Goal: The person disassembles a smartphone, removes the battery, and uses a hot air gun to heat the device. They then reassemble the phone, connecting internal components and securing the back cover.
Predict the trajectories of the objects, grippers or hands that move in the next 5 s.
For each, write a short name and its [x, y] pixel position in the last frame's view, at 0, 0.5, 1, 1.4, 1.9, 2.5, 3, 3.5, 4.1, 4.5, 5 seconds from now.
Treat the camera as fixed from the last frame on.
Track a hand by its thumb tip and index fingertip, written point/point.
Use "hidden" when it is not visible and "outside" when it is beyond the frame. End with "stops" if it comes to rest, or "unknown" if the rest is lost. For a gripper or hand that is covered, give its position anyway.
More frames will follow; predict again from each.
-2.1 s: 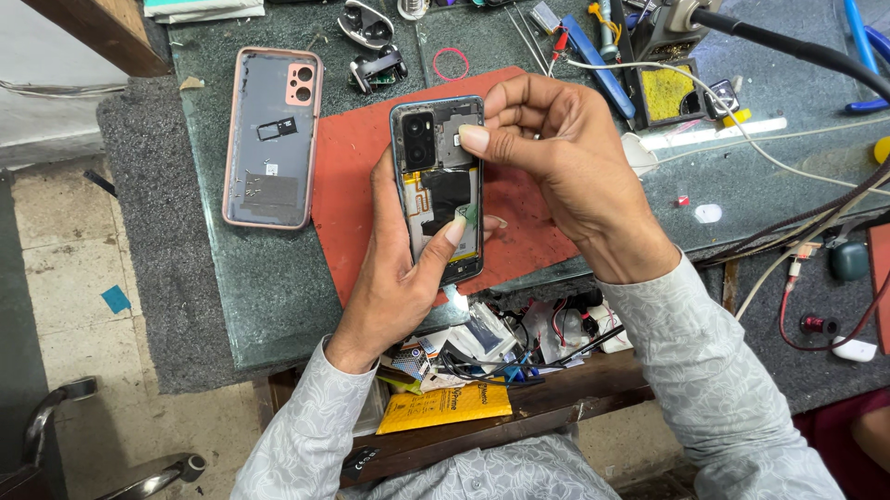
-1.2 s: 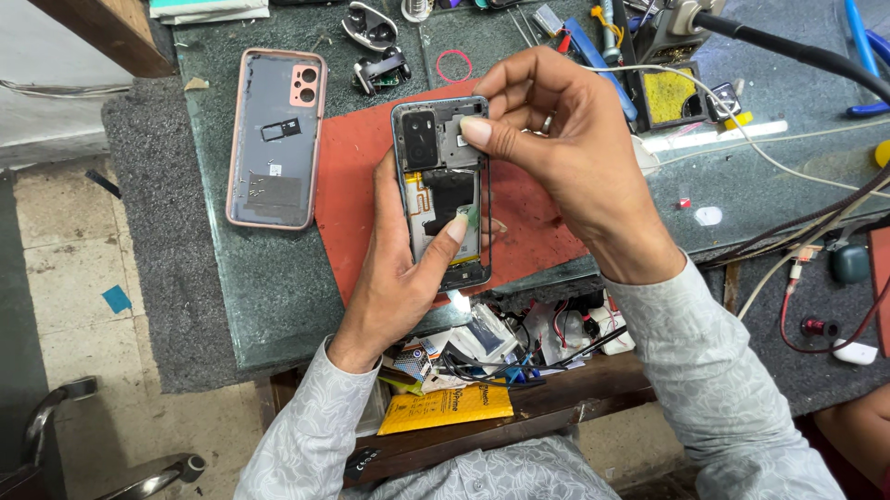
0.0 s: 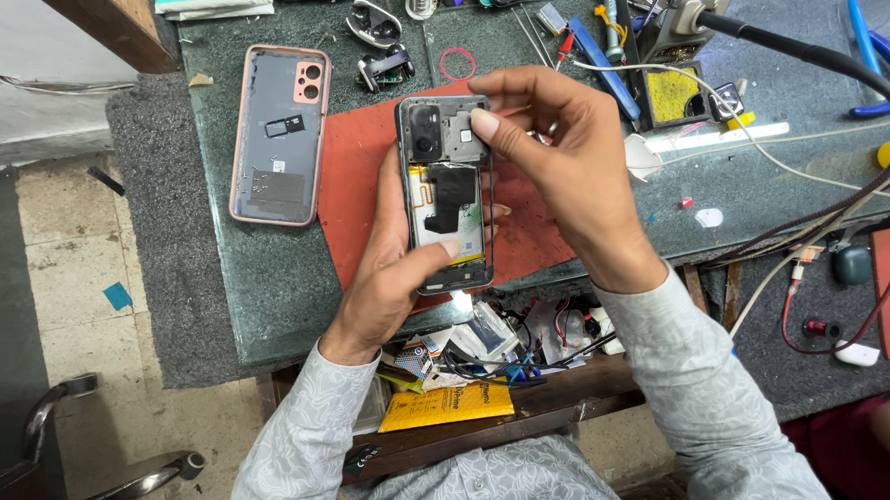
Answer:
left hand: [444, 238]/[423, 128] [448, 264]/[402, 137] [448, 271]/[402, 140] [441, 281]/[402, 139] [447, 281]/[410, 147] [440, 269]/[412, 145] [442, 278]/[409, 143] [449, 256]/[413, 143] [450, 261]/[413, 147] [446, 235]/[423, 152] [438, 224]/[419, 150]
right hand: [478, 123]/[476, 85] [435, 236]/[433, 211] [437, 230]/[438, 206] [434, 239]/[434, 210] [440, 235]/[444, 214] [445, 224]/[453, 205] [446, 234]/[452, 206] [448, 218]/[453, 204] [458, 202]/[461, 191] [454, 210]/[456, 195] [454, 216]/[455, 198]

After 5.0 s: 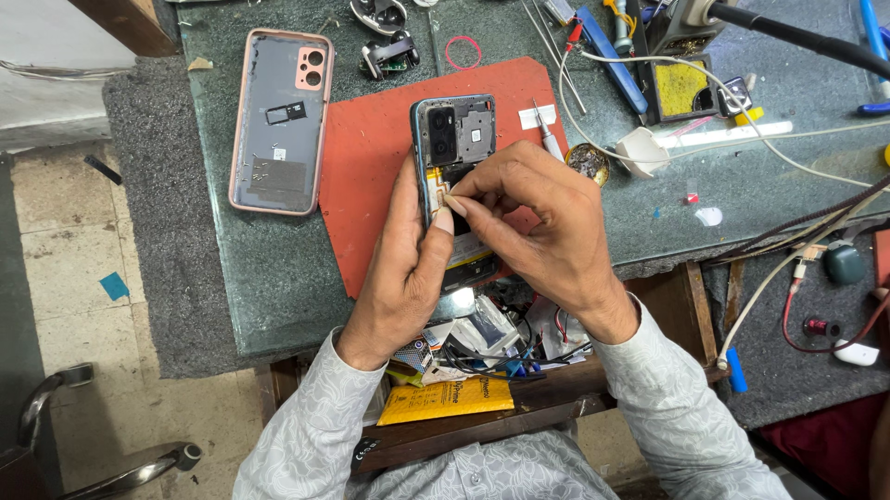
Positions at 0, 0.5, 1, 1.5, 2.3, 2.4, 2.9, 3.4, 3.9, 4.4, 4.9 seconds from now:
smartphone body with battery: [456, 190] [456, 191] [457, 191] [460, 192] [440, 192] [442, 189] [443, 206] [445, 213] [447, 204] [443, 218] [424, 226]
dark phone midframe with camera cover: [455, 186] [454, 187] [455, 187] [459, 189] [442, 187] [445, 184] [448, 201] [450, 209] [453, 199] [429, 187] [428, 191]
small clear film scrap: hidden hidden hidden hidden [658, 205] [657, 206] [651, 213] [645, 219] stops
left hand: [445, 215]/[426, 140] [441, 215]/[414, 133] [443, 216]/[410, 137] [445, 215]/[412, 138] [430, 214]/[400, 127] [434, 220]/[401, 123] [439, 214]/[419, 130] [487, 262]/[399, 160] [466, 260]/[369, 140] [453, 239]/[305, 132] [442, 227]/[277, 130]
right hand: [462, 207]/[463, 189] [460, 208]/[462, 191] [460, 206]/[466, 193] [472, 188]/[476, 175] [656, 211]/[670, 204] [660, 226]/[666, 212] [607, 246]/[620, 220] [506, 268]/[515, 230] [509, 264]/[519, 235] [496, 231]/[497, 205] [451, 200]/[456, 186]

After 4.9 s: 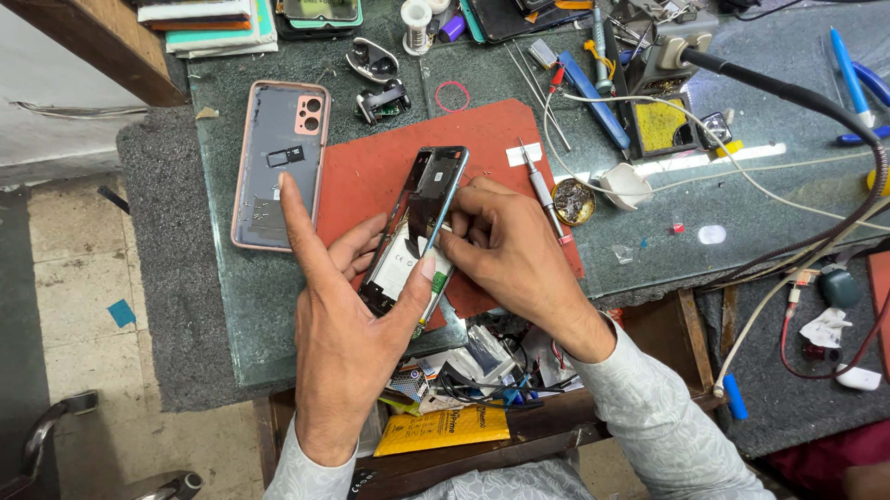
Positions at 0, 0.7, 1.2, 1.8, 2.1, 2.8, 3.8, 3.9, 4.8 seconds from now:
smartphone body with battery: [414, 261] [412, 260] [422, 253] [422, 253] [422, 253] [428, 252] [446, 181] [449, 183] [445, 169]
dark phone midframe with camera cover: [414, 232] [415, 233] [342, 129] [285, 110] [293, 112] stops
left hand: [428, 264]/[277, 180] [428, 266]/[271, 185] [313, 183]/[283, 118] [285, 173]/[219, 122] [310, 185]/[190, 132] [455, 291]/[387, 242] [390, 183]/[442, 141] [394, 187]/[445, 145] [476, 229]/[400, 132]
right hand: [440, 237]/[444, 224] [433, 234]/[438, 226] [472, 235]/[486, 182] [516, 229]/[528, 202] [553, 229]/[567, 210] [489, 275]/[509, 274] [492, 175]/[503, 155] [491, 176]/[501, 153] [499, 213]/[487, 191]

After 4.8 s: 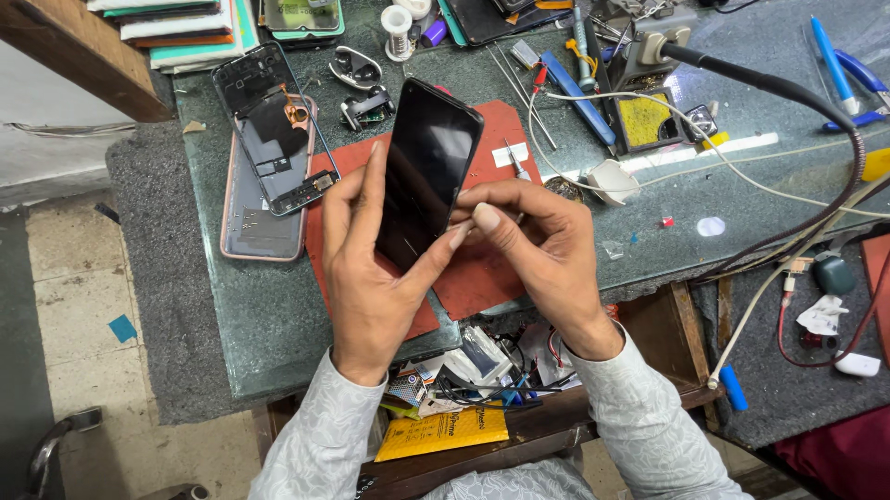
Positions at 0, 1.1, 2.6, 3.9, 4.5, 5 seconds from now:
smartphone body with battery: [426, 178] [412, 298] [467, 236] [474, 225] stops
left hand: [458, 236]/[377, 144] [396, 300]/[356, 253] [428, 208]/[442, 182] [471, 183]/[481, 166] stops
right hand: [480, 220]/[469, 198] [454, 305]/[452, 288] [491, 236]/[487, 227] [504, 219]/[499, 206] stops

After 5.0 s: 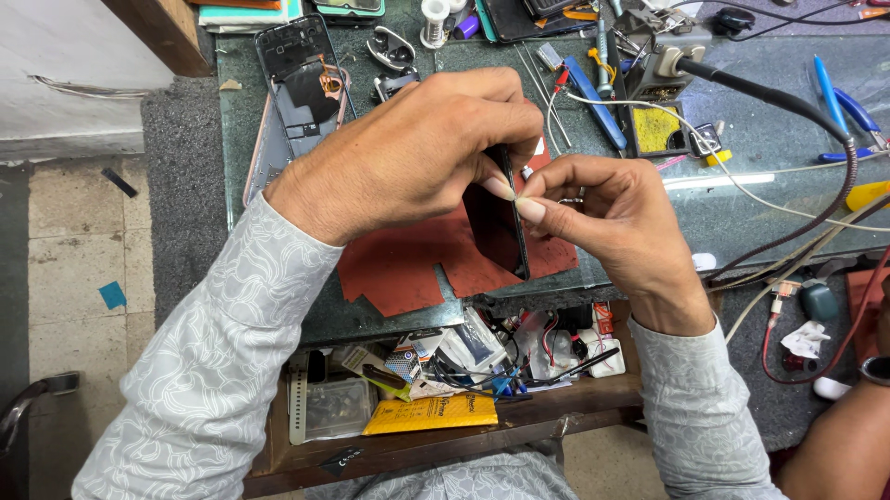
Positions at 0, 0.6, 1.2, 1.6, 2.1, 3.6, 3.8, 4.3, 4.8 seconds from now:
smartphone body with battery: [498, 208] [496, 209] [498, 209] [497, 208] [496, 206] [495, 207] [497, 210] [501, 169] [427, 174]
left hand: [504, 171]/[516, 149] [489, 166]/[520, 146] [495, 169]/[518, 151] [493, 166]/[519, 150] [498, 168]/[514, 150] [497, 164]/[512, 148] [502, 172]/[517, 145] [440, 131]/[420, 47] [383, 163]/[463, 159]
right hand: [525, 207]/[522, 197] [520, 212]/[518, 200] [522, 211]/[519, 200] [521, 211]/[518, 200] [522, 209]/[518, 198] [523, 208]/[519, 197] [523, 211]/[519, 198] [523, 205]/[520, 189] [467, 200]/[471, 179]

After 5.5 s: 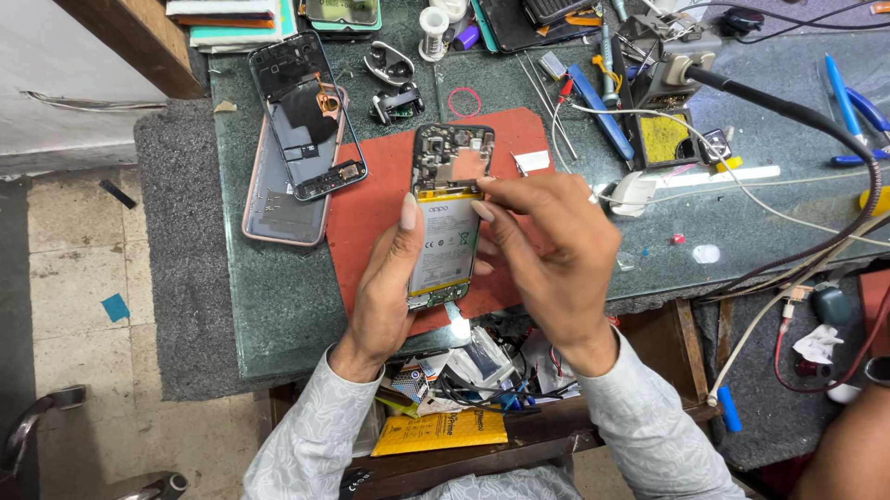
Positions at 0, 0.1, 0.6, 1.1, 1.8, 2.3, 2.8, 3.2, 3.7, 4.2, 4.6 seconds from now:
smartphone body with battery: [448, 217] [455, 220] [462, 227] [459, 227] [461, 232] [468, 229] [453, 216] stops
beige charging cable: [832, 250] [832, 250] [832, 250] [832, 250] [832, 250] [832, 250] [832, 250] [832, 250] [832, 250] [852, 236] outside
left hand: [401, 210]/[480, 212] [407, 213]/[483, 215] [411, 216]/[490, 227] [410, 215]/[486, 228] [415, 215]/[486, 237] [424, 216]/[492, 227] [408, 200]/[484, 194] [405, 198]/[482, 198] [408, 199]/[480, 195] [409, 198]/[484, 192] [396, 198]/[479, 190]
right hand: [488, 214]/[492, 189] [492, 212]/[500, 191] [502, 197]/[518, 144] [497, 203]/[512, 148] [500, 208]/[517, 160] [509, 210]/[534, 149] outside outside [746, 318]/[766, 308] [788, 278]/[784, 284] [872, 383]/[858, 362]

